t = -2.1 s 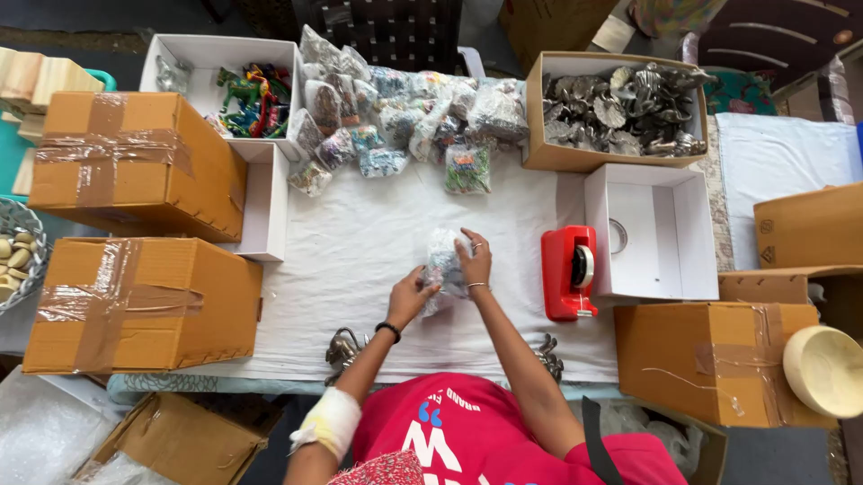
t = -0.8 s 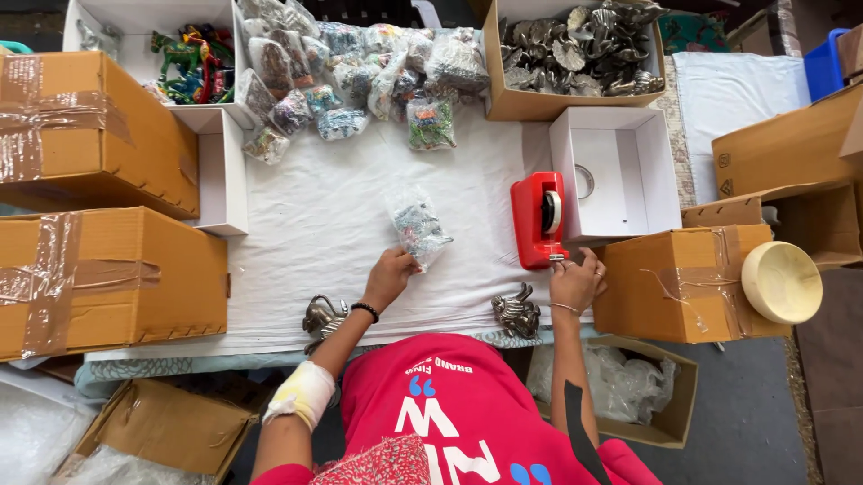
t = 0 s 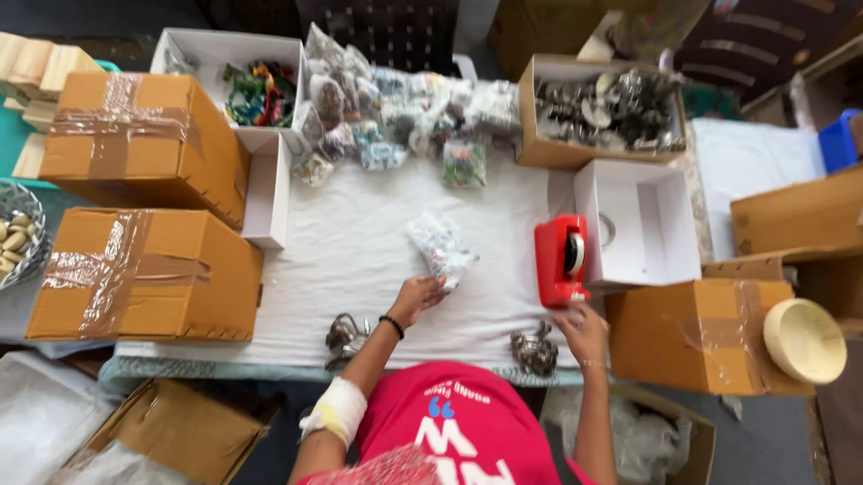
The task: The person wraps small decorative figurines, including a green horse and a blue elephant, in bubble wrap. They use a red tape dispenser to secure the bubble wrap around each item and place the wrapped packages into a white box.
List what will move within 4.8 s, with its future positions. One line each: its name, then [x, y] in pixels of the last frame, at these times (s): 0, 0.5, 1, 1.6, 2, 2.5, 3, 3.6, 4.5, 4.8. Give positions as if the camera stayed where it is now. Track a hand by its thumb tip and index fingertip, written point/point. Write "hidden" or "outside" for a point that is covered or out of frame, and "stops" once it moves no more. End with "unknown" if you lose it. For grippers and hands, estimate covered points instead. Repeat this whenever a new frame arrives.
bubble-wrapped green horse figurine: [442, 252] [442, 246] [441, 242] [446, 265] [451, 268] stops
left hand: [443, 278]/[444, 280] [441, 274]/[446, 273] [443, 274]/[446, 273] [430, 255]/[421, 249] [447, 260]/[446, 256] [443, 275]/[453, 270] [459, 274]/[460, 253] [454, 276]/[464, 260] [460, 283]/[468, 244] [457, 283]/[456, 240]
right hand: [554, 318]/[568, 306] [446, 284]/[450, 275] [444, 267]/[492, 236] [461, 244]/[467, 234] [455, 259]/[452, 252] [460, 270]/[458, 263] [486, 277]/[468, 269] [576, 280]/[584, 269] [463, 269]/[480, 275] [458, 300]/[479, 306]

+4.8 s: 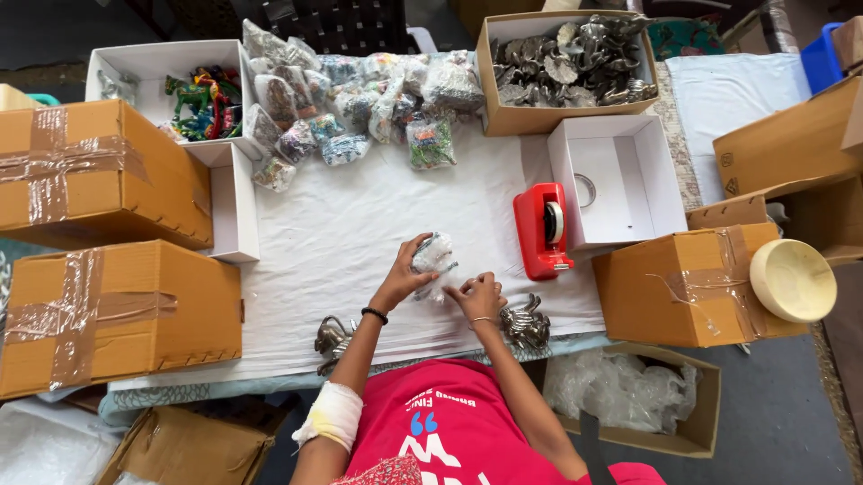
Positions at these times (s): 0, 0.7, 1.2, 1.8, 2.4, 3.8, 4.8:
bubble-wrapped green horse figurine: [433, 263] [437, 266] [445, 262] [442, 250] [432, 267] [425, 285] [422, 258]
left hand: [438, 278]/[431, 234] [431, 267]/[435, 256] [439, 260]/[443, 250] [436, 253]/[430, 236] [420, 258]/[414, 236] [417, 271]/[424, 248] [413, 295]/[430, 305]
right hand: [444, 293]/[466, 296] [562, 260]/[569, 247] [571, 282]/[580, 282] [437, 248]/[446, 243] [459, 279]/[467, 277] [443, 266]/[448, 266] [460, 288]/[473, 293]

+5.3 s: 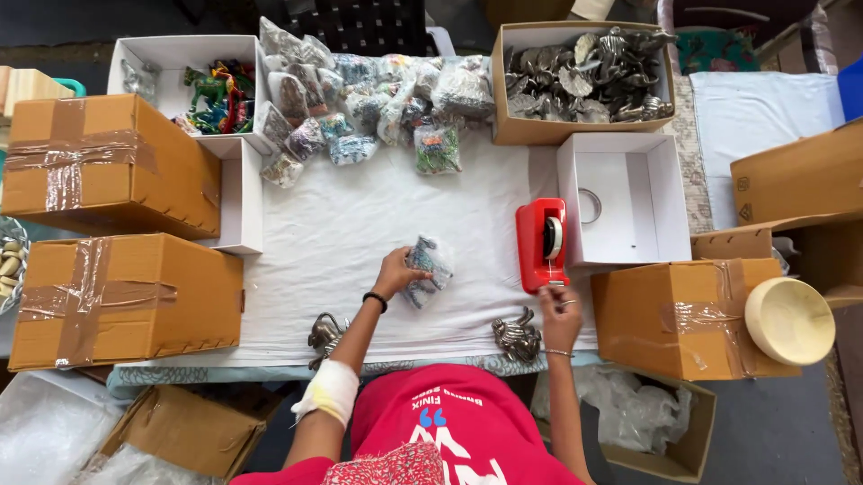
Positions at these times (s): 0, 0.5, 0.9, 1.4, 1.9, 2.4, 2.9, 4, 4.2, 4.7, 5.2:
bubble-wrapped green horse figurine: [426, 269] [437, 260] [438, 254] [443, 253] [441, 252] [437, 254] [439, 247] [425, 240] [413, 239] [352, 202] [309, 146]
left hand: [431, 273]/[418, 248] [404, 298]/[424, 283] [455, 299]/[451, 280] [444, 274]/[443, 272] [441, 262]/[437, 254] [427, 267]/[433, 257] [434, 258]/[433, 254] [401, 226]/[416, 221] [406, 245]/[391, 234] [340, 210]/[334, 195] [293, 166]/[285, 159]
right hand: [540, 291]/[543, 291] [556, 271]/[553, 275] [572, 287]/[576, 272] [554, 293]/[566, 301] [488, 301]/[493, 295] [434, 278]/[434, 267] [433, 275]/[435, 262] [431, 263]/[435, 245] [414, 284]/[405, 273] [427, 270]/[434, 255] [428, 269]/[437, 254]

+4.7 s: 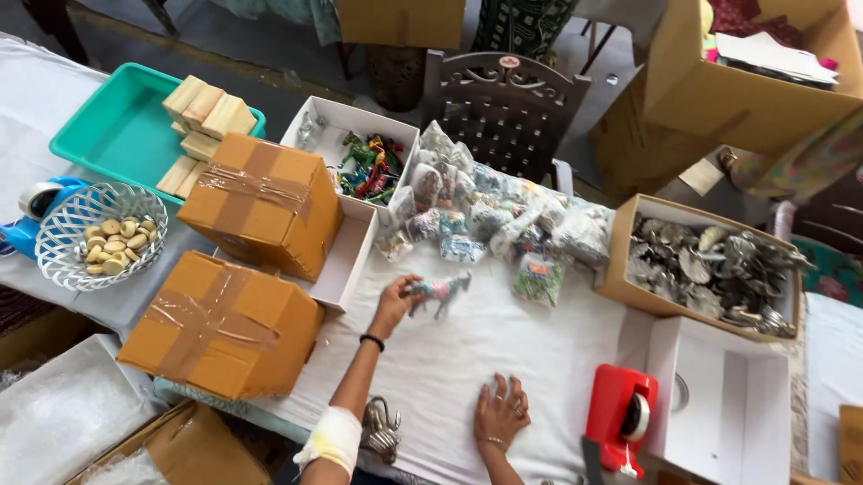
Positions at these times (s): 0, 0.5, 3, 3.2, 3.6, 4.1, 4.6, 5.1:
bubble-wrapped green horse figurine: [438, 292] [419, 228] [457, 187] stops
blue elephant figurine: hidden hidden [337, 142] [379, 186] [479, 352] stops
left hand: [423, 295]/[422, 278] [396, 238]/[391, 229] [337, 140]/[335, 138] [371, 188]/[378, 186] [474, 351]/[468, 334] [477, 346]/[467, 334] [463, 360]/[455, 346] [530, 469]/[537, 458]

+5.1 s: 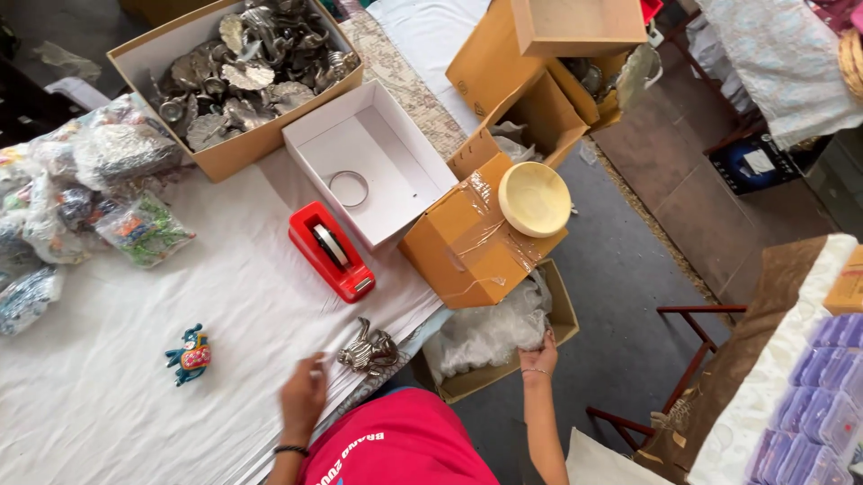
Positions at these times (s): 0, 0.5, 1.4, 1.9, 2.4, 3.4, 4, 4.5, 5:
clear bubble wrap sheet: hidden [477, 377] [353, 399] [348, 396] [329, 375] [294, 389] [279, 377] [208, 360] [187, 333]
crumpled piece of bubble wrap: hidden hidden [448, 371] [511, 319] hidden hidden hidden hidden hidden
left hand: [326, 369]/[323, 355] [457, 358]/[458, 340] [331, 371]/[356, 366] [324, 372]/[342, 367] [301, 377]/[314, 353] [263, 401]/[273, 363] [234, 350]/[250, 335] [118, 425]/[151, 384] [178, 381]/[166, 365]
right hand: [546, 330]/[545, 323] [514, 340]/[508, 332] [448, 363]/[447, 370] [540, 306]/[541, 313] [444, 359]/[465, 336] [431, 344]/[434, 345] [310, 390]/[293, 353] [264, 337]/[262, 323] [238, 315]/[239, 314]

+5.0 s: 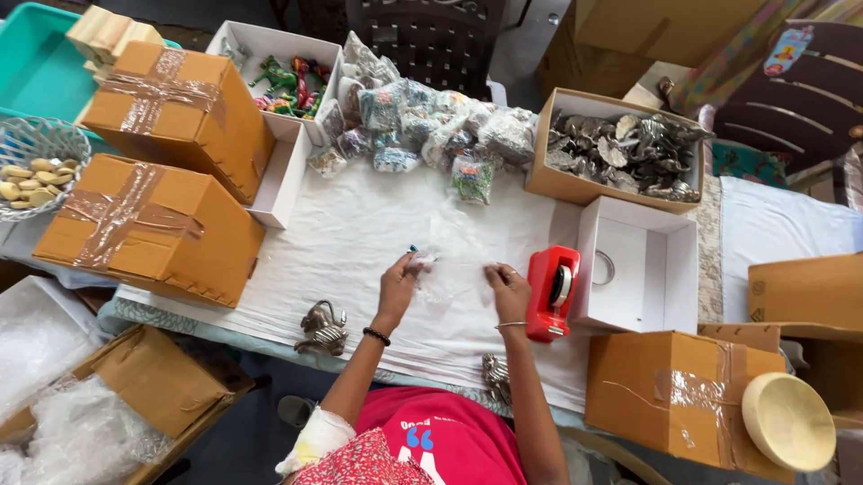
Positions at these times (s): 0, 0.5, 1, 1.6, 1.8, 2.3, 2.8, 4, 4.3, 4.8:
blue elephant figurine: [419, 260] [419, 260] [419, 260] [418, 260] [453, 275] [456, 274] [457, 275] [419, 259] stops
clear bubble wrap sheet: [453, 249] [428, 251] [413, 207] [354, 192] [375, 205] [402, 244] [392, 239] [402, 252] [423, 253] [427, 257]
left hand: [424, 267]/[426, 254] [398, 268]/[402, 261] [356, 237]/[364, 235] [356, 230]/[321, 230] [375, 246]/[370, 239] [420, 308]/[408, 295] [434, 283]/[408, 237] [369, 240]/[344, 230] [406, 250]/[404, 237] [460, 301]/[455, 279]
right hand: [484, 269]/[482, 269] [485, 256]/[466, 256] [459, 250]/[466, 243] [399, 266]/[417, 245] [431, 270]/[456, 261] [429, 270]/[460, 252] [447, 295]/[460, 267] [406, 279]/[437, 255] [445, 286]/[471, 263] [452, 257]/[450, 242]

